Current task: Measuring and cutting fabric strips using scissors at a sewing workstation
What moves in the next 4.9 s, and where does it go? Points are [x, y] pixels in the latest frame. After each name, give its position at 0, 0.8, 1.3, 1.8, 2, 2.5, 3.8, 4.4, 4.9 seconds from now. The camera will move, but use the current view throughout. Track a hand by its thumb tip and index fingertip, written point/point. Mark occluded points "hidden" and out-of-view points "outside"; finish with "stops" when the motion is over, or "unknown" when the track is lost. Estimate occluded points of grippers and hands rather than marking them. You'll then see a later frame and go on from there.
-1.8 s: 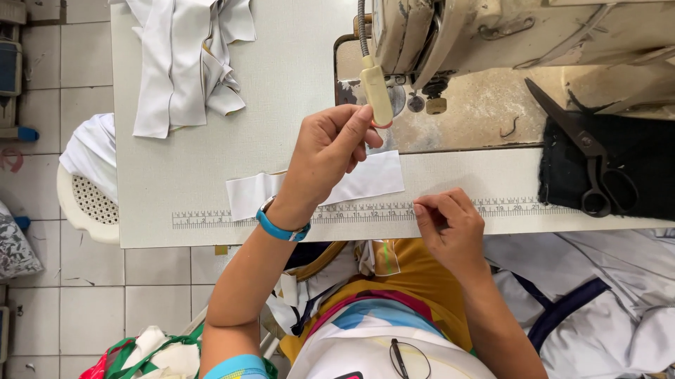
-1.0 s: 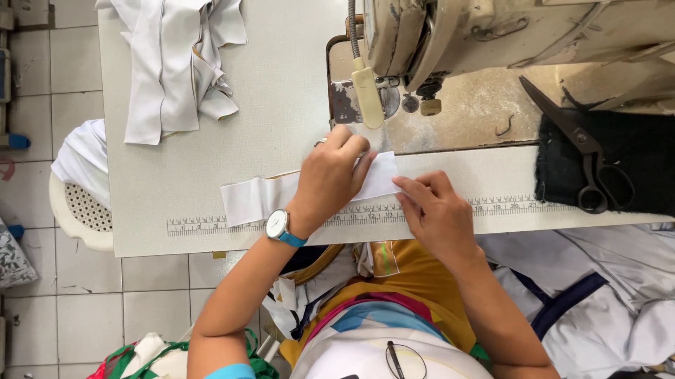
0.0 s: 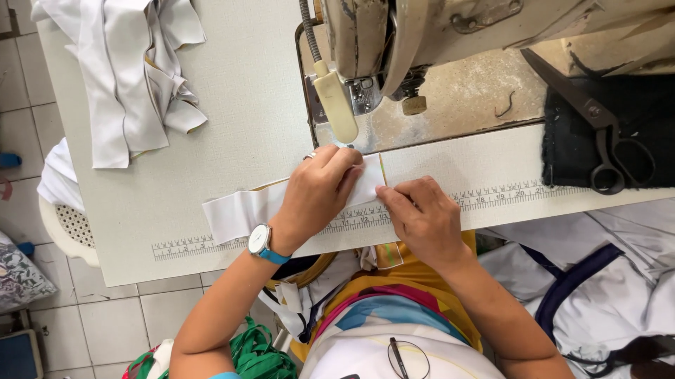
white fabric strip with yellow inner side: [283, 200] [272, 186] [268, 162] [267, 160] [276, 150] [267, 147] [270, 145] [270, 142] [269, 133]
left hand: [356, 166]/[356, 164] [359, 154]/[353, 153] [346, 116]/[342, 116] [348, 118]/[346, 116] [368, 148]/[362, 135] [364, 153]/[363, 130] [366, 169]/[366, 134] stops
right hand: [384, 194]/[381, 194] [386, 162]/[392, 171] [389, 123]/[384, 122] [389, 125]/[384, 125] [388, 123]/[382, 122] [381, 115]/[372, 114] [385, 117]/[370, 116] [370, 147]/[368, 148] [378, 133]/[362, 143]

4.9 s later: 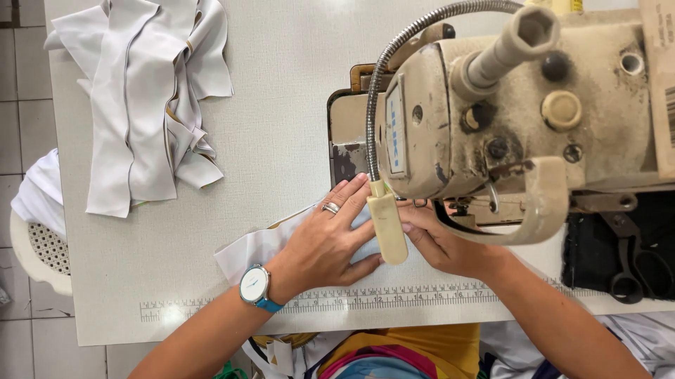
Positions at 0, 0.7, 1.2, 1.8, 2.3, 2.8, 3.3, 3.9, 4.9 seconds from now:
right hand: [405, 222]/[386, 227] [403, 215]/[378, 202] [400, 215]/[378, 207] [399, 216]/[379, 208] [404, 221]/[386, 219] [406, 222]/[385, 220] [417, 223]/[407, 209] [402, 221]/[389, 205] [405, 224]/[389, 210]

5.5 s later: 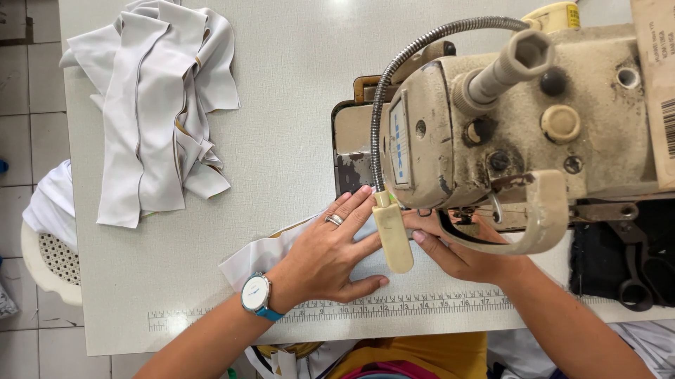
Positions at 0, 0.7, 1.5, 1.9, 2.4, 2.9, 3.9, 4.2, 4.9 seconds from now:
white fabric strip with yellow inner side: [299, 233] [296, 234] [291, 237] [291, 235] [289, 240] [289, 236] [286, 236] [284, 237] [283, 243]
right hand: [410, 227]/[395, 226] [419, 212]/[398, 216] [421, 218]/[401, 222] [419, 215]/[399, 218] [424, 204]/[425, 184] [433, 176]/[436, 163] [446, 205]/[453, 201] [431, 206]/[442, 204] [415, 223]/[395, 213]

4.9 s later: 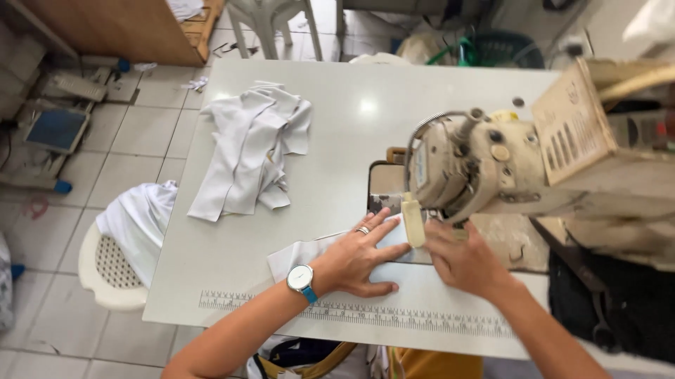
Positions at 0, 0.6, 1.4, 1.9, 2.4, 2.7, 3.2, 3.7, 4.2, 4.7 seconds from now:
white fabric strip with yellow inner side: [327, 247] [326, 252] [335, 242] [334, 235] [330, 237] [329, 238] [329, 201] [352, 191] stops
left hand: [397, 289]/[410, 248] [394, 297]/[409, 254] [400, 286]/[409, 245] [401, 275]/[411, 233] [404, 252]/[406, 225] [400, 225]/[395, 208] [390, 211]/[396, 201] [391, 240]/[397, 230] [392, 242]/[400, 226] [391, 239]/[399, 217]
right hand: [429, 248]/[414, 238] [433, 254]/[417, 258] [442, 244]/[422, 250] [447, 241]/[435, 247] [445, 241]/[425, 236] [447, 236]/[433, 226] [443, 240]/[437, 224] [447, 238]/[439, 220] [468, 230]/[450, 217] [513, 257]/[499, 248]

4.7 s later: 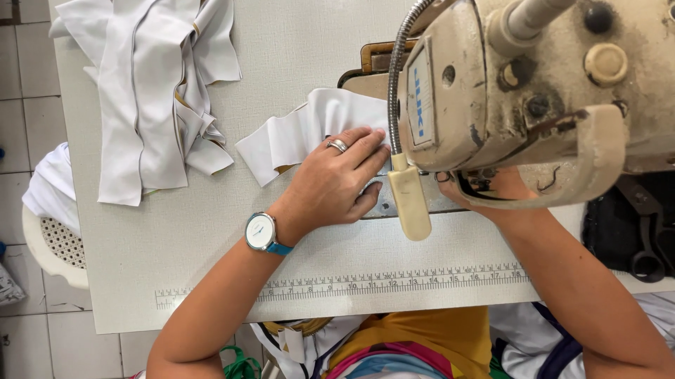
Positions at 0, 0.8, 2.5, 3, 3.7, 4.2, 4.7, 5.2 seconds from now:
white fabric strip with yellow inner side: [316, 121] [288, 163] [294, 160] [276, 132] [274, 162] [296, 196] [291, 202] [292, 208]
large black scissors: [642, 200] [642, 200] [642, 200] [642, 200] [642, 200] [642, 200] [613, 176] [467, 273]
left hand: [380, 182]/[388, 150] [336, 154]/[339, 141] [383, 173]/[369, 128] [353, 139]/[321, 97] [297, 168]/[303, 175] [332, 264]/[333, 262] [332, 276]/[338, 273] [342, 286]/[342, 283]
right hand: [524, 156]/[509, 147] [585, 142]/[563, 137] unknown

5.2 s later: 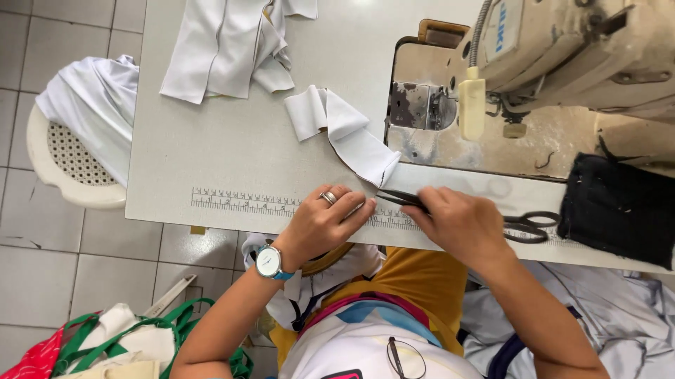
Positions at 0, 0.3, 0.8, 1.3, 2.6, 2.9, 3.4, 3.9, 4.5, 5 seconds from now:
white fabric strip with yellow inner side: [346, 128] [348, 131] [342, 139] [431, 217] [436, 245] [440, 246] [447, 265] [533, 288] [427, 226] [390, 203]
large black scissors: [475, 216] [490, 208] [515, 188] [605, 193] stops
left hand: [369, 209]/[368, 209] [388, 250]/[378, 218] [372, 185]/[371, 189] [428, 223]/[414, 188] [408, 222]/[416, 206] [428, 243]/[422, 202] [434, 255]/[436, 250] [435, 297]/[408, 292] [315, 211]/[316, 210] [285, 180]/[284, 178]
right hand: [411, 206]/[428, 205] [423, 189]/[441, 191] [441, 163]/[457, 165] [446, 260]/[464, 238] [469, 219]/[448, 227] [471, 216]/[453, 223] [443, 260]/[445, 242] [601, 273]/[656, 247] [518, 225]/[528, 204] [468, 207]/[483, 193]

